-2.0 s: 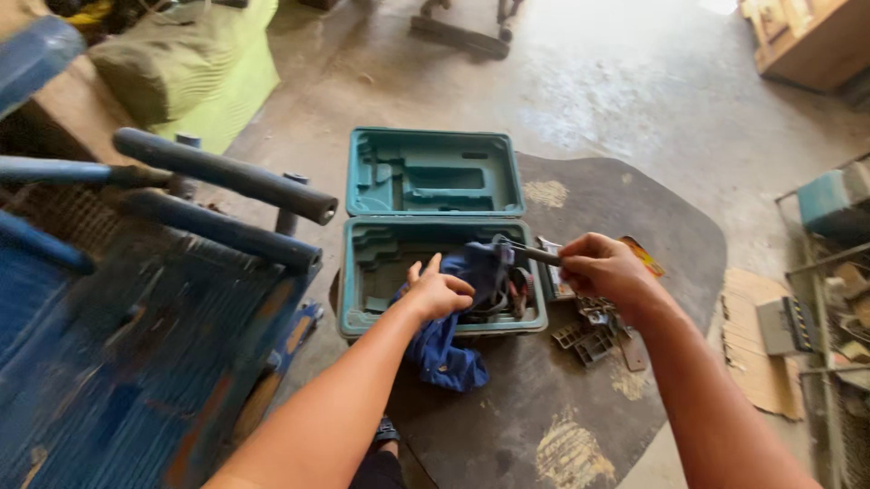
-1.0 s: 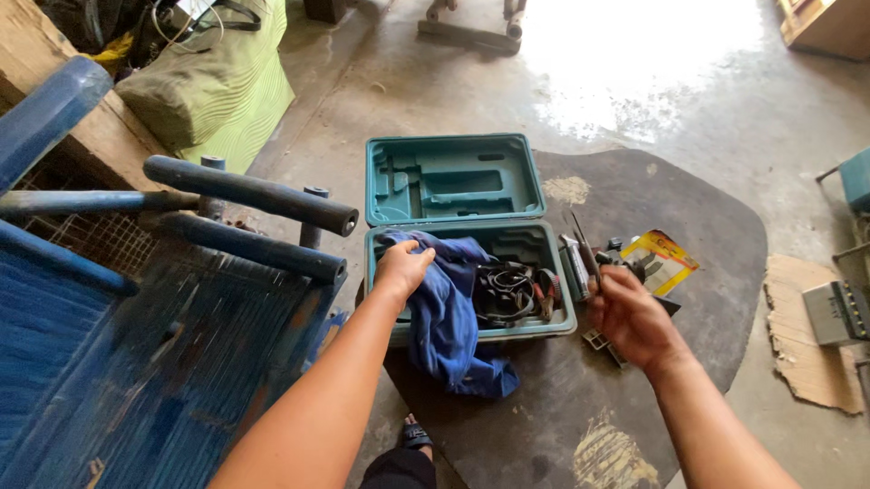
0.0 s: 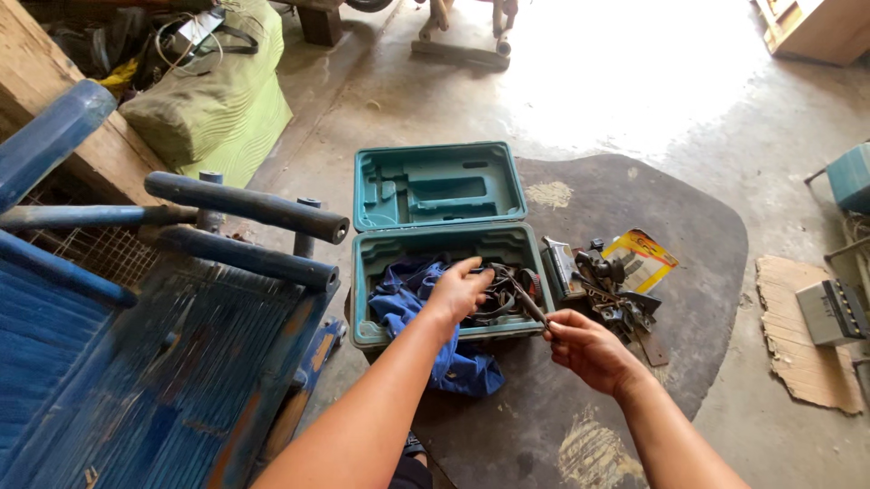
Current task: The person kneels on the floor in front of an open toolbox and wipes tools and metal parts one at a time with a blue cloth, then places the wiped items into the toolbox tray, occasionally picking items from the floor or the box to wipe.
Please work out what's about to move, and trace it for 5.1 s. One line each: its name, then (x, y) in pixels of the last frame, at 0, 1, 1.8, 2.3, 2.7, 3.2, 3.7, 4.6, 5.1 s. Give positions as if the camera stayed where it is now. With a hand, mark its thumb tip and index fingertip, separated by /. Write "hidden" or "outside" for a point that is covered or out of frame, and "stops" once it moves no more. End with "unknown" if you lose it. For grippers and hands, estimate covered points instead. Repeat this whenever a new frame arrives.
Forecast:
blue cloth: (424, 319) (424, 319) (424, 319) (424, 319) (424, 319) (424, 319) (427, 315) (413, 253) (463, 127)
black-handled screwdriver: (527, 302) (463, 214) (479, 204) (526, 276) (571, 295) (607, 270) (616, 267) hidden hidden
left hand: (491, 274)/(483, 266) (458, 198)/(453, 204) (457, 200)/(455, 204) (502, 259)/(505, 264) (537, 273)/(540, 277) (539, 248)/(540, 257) (415, 303)/(398, 298) (377, 160)/(373, 161) (312, 179)/(315, 185)
right hand: (554, 325)/(549, 322) (537, 231)/(537, 214) (514, 245)/(509, 241) (576, 285)/(562, 303) (611, 282)/(587, 297) (628, 271)/(624, 284) (629, 267)/(626, 273) (472, 202)/(480, 205) outside/(475, 2)

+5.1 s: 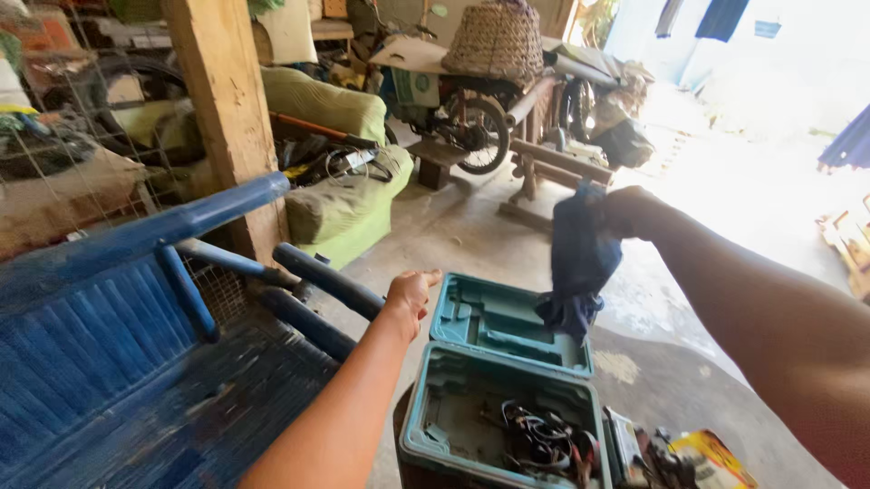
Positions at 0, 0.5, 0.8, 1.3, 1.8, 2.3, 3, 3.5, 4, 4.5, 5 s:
blue cloth: (580, 258) (481, 268) (473, 288) (465, 290) (517, 288) (608, 380) outside outside (572, 461) (564, 444) (562, 440)
black-handled screwdriver: hidden hidden hidden hidden hidden (761, 377) outside (732, 460) (631, 427) (599, 414) (596, 410)
black cables with metal clamps: (546, 440) (546, 440) (546, 440) (546, 440) (546, 440) (546, 440) (546, 440) (546, 440) (546, 440) (536, 414) (544, 409)
left hand: (439, 273)/(437, 278) (413, 274)/(413, 282) (416, 280)/(414, 284) (440, 283)/(433, 278) (494, 335)/(482, 323) (556, 341)/(562, 348) (659, 462)/(655, 468) (541, 452)/(529, 457) (508, 394)/(509, 391) (505, 403)/(507, 399) (547, 415)/(541, 409)
right hand: (597, 179)/(582, 187) (529, 177)/(522, 190) (502, 177)/(495, 184) (512, 200)/(501, 208) (612, 191)/(589, 195) (741, 358)/(716, 363) outside (708, 457)/(715, 464) (619, 431)/(621, 445) (590, 419)/(590, 430) (587, 417)/(590, 427)

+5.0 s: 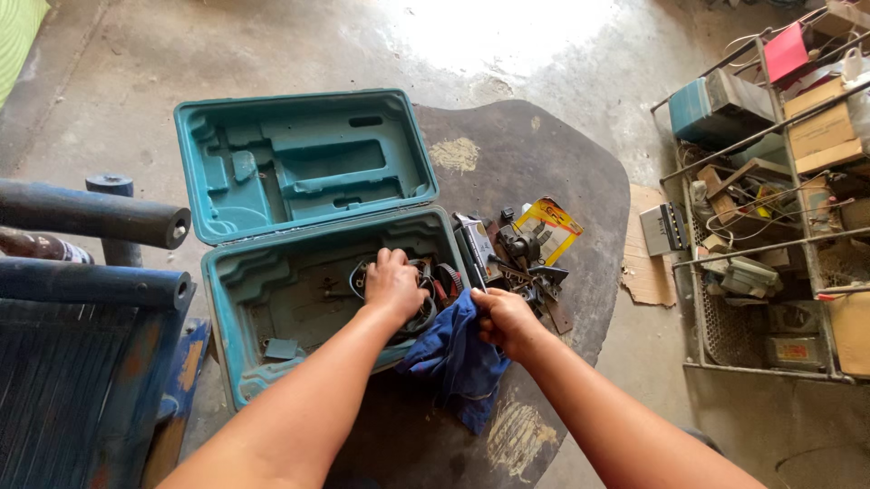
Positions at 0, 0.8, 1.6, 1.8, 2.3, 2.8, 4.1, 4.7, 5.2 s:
blue cloth: (458, 356) (464, 373) (466, 355) (455, 335) (449, 340) (462, 321) (479, 370) (494, 410) (495, 396)
black-handled screwdriver: (480, 280) (493, 303) (538, 208) (520, 206) (519, 181) (547, 212) (525, 222) (548, 254) (567, 247)
black cables with metal clamps: (419, 288) (414, 296) (433, 340) (486, 281) (463, 341) (437, 411) (522, 328) (542, 365) (557, 377)
left hand: (424, 292)/(414, 285) (370, 224)/(376, 236) (413, 254)/(420, 262) (465, 275)/(469, 280) (528, 307)/(501, 315) (477, 279)/(476, 306) (485, 272)/(491, 301) (522, 342)/(498, 325) (529, 335)/(524, 339)
right hand: (472, 291)/(477, 303) (484, 315)/(486, 323) (514, 224)/(495, 225) (498, 208)/(482, 207) (501, 194)/(486, 199) (520, 212)/(500, 219) (514, 254)/(494, 256) (529, 293)/(507, 280) (543, 276)/(522, 287)

